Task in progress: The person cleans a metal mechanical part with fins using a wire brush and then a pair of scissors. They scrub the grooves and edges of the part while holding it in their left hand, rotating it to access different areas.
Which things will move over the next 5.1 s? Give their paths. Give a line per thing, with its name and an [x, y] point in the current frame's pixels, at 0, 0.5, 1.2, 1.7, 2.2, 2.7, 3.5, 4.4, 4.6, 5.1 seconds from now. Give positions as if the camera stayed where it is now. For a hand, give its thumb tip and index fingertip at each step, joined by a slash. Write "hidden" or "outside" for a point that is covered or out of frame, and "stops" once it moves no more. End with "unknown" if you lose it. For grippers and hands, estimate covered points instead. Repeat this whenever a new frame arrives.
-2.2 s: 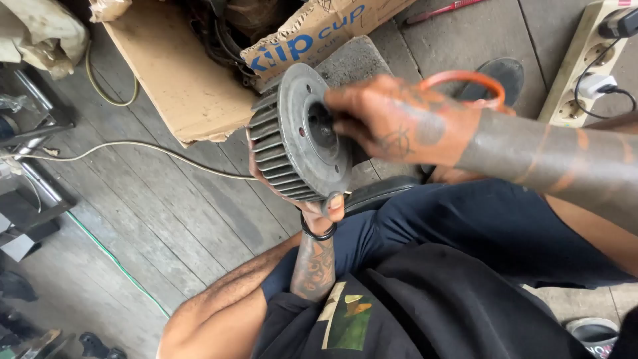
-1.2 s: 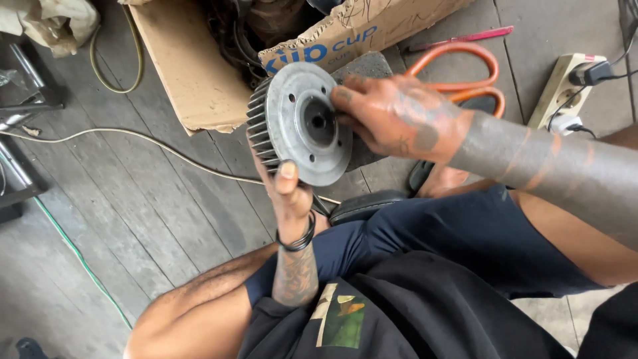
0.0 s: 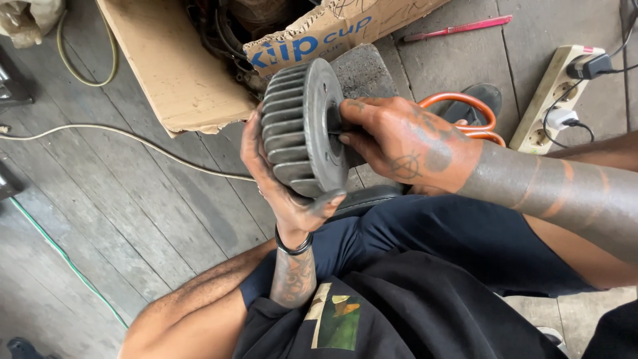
round finned metal part: [303, 129] [293, 127] [298, 119] [294, 114] [288, 139] [278, 138] [249, 162] [177, 206] [115, 225] [86, 266]
orange-handled scissors: [449, 120] [455, 113] [452, 91] [452, 86] [452, 102] [453, 78] [584, 117] [556, 41] [501, 21] [472, 64]
left hand: [340, 195]/[255, 114] [309, 180]/[239, 108] [288, 171]/[243, 92] [297, 168]/[241, 91] [318, 168]/[247, 89] [303, 165]/[234, 96] [238, 174]/[212, 121] [166, 263]/[122, 179] [100, 276]/[42, 227] [74, 309]/[52, 273]
right hand: [353, 142]/[350, 132] [364, 148]/[350, 137] [363, 125]/[334, 107] [369, 126]/[339, 115] [349, 125]/[332, 107] [342, 88]/[342, 76] [469, 55]/[472, 38] [475, 82]/[471, 66] [468, 53]/[460, 42] [332, 185]/[324, 174]

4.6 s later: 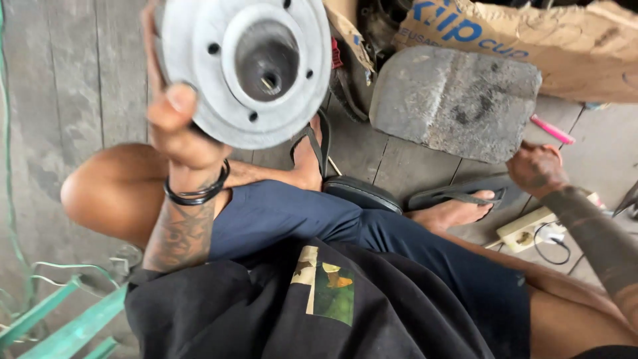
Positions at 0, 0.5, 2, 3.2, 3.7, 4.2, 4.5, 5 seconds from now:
round finned metal part: [244, 62] [147, 73] [337, 87] [501, 101] [508, 107] [505, 123] [505, 115] [520, 118]
orange-handled scissors: [546, 152] [533, 167] stops
wire brush with red handle: [339, 80] [339, 80] [574, 216] [487, 200] [485, 183] [486, 189] [460, 202] [480, 178]
left hand: [188, 99]/outside [96, 106]/[98, 47] [328, 154]/[298, 30] [435, 145]/[553, 53] [486, 134]/[555, 70] [487, 146]/[552, 91] [491, 139]/[553, 80] [502, 146]/[564, 80]
right hand: [512, 156]/[512, 144] [350, 175]/[349, 161] [597, 282]/[616, 252] [464, 235]/[465, 221] [473, 236]/[488, 191] [490, 236]/[495, 190] [461, 240]/[466, 195] [469, 246]/[495, 181]

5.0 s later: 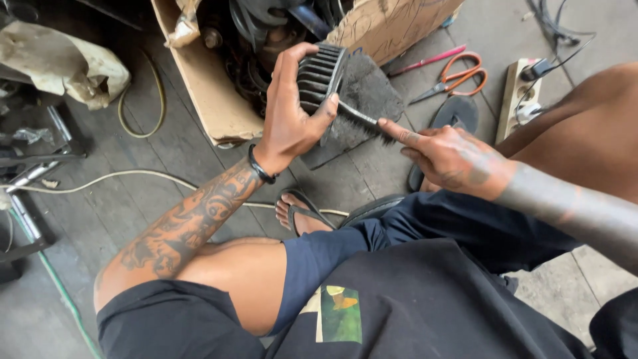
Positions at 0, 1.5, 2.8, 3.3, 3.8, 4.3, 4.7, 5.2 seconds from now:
round finned metal part: [322, 82] [333, 90] [328, 79] [328, 82] [328, 85] [327, 83] [330, 87] [331, 96]
wire brush with red handle: [379, 126] [385, 127] [379, 139] [379, 140] [436, 86] [430, 101] [426, 108] [386, 129]
left hand: [334, 101]/[315, 51] [342, 103]/[324, 59] [334, 100]/[319, 51] [334, 96]/[319, 48] [337, 93]/[321, 47] [332, 122]/[315, 42] [329, 145]/[308, 47] [331, 147]/[321, 64]
right hand: [426, 169]/[385, 118] [421, 149]/[389, 126] [411, 157]/[383, 131] [412, 156]/[386, 129] [467, 108]/[449, 82] [452, 119]/[444, 96] [456, 124]/[435, 99] [428, 150]/[391, 125]

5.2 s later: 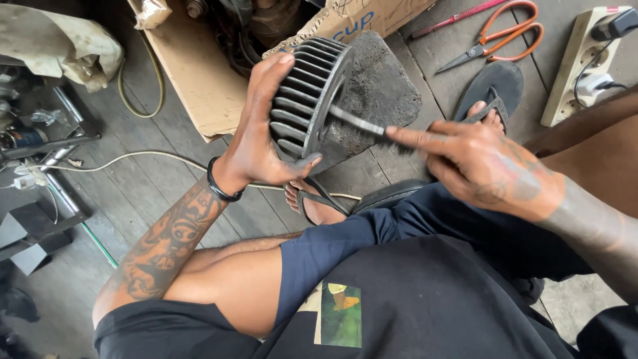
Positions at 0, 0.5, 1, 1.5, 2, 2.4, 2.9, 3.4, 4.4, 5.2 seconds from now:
wire brush with red handle: [386, 133] [384, 145] [381, 145] [386, 131] [446, 104] [434, 142] [392, 146] [379, 142] [363, 147] [370, 120]
left hand: [318, 158]/[290, 62] [316, 155]/[285, 62] [315, 156]/[283, 61] [315, 154]/[279, 57] [325, 168]/[294, 76] [320, 172]/[300, 86] [326, 172]/[303, 89] [323, 169]/[298, 83] [319, 160]/[292, 69] [322, 149]/[285, 55]
right hand: [439, 158]/[392, 128] [431, 157]/[389, 132] [422, 158]/[386, 137] [424, 151]/[390, 127] [475, 128]/[450, 90] [459, 163]/[449, 150] [422, 166]/[395, 135] [416, 163]/[377, 130] [405, 162]/[368, 132] [405, 142]/[372, 109]

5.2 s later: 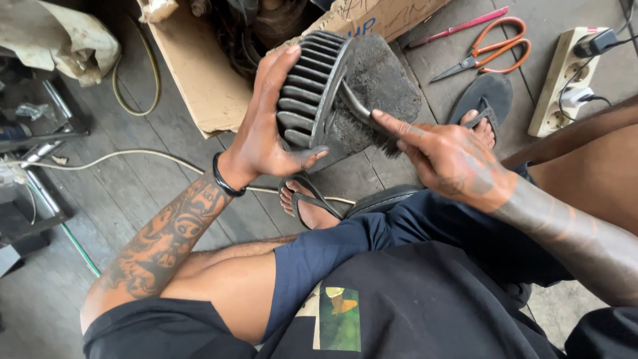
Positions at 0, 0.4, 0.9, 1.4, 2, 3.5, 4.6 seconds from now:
round finned metal part: [314, 92] [315, 93] [315, 94] [314, 95] [316, 97] [332, 109] [325, 99]
wire brush with red handle: [377, 123] [375, 130] [374, 129] [381, 128] [379, 143] [446, 136] [389, 129]
left hand: [327, 150]/[296, 52] [329, 154]/[301, 62] [329, 154]/[301, 63] [328, 156]/[301, 65] [325, 159]/[303, 67] [319, 154]/[302, 66] [326, 132]/[298, 54]
right hand: [411, 147]/[380, 112] [412, 150]/[375, 117] [410, 150]/[373, 117] [423, 148]/[381, 118] [420, 154]/[377, 130] [484, 162]/[450, 119] [428, 157]/[393, 125]

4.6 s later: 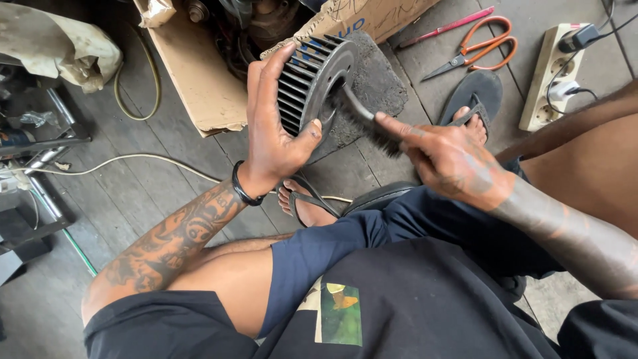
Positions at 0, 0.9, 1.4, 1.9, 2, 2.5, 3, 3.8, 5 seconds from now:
left hand: [319, 124]/[292, 50] [323, 128]/[292, 53] [323, 128]/[289, 56] [323, 126]/[290, 54] [323, 127]/[291, 56] [324, 128]/[290, 55] [322, 125]/[284, 56] [323, 123]/[285, 57] [322, 128]/[292, 63]

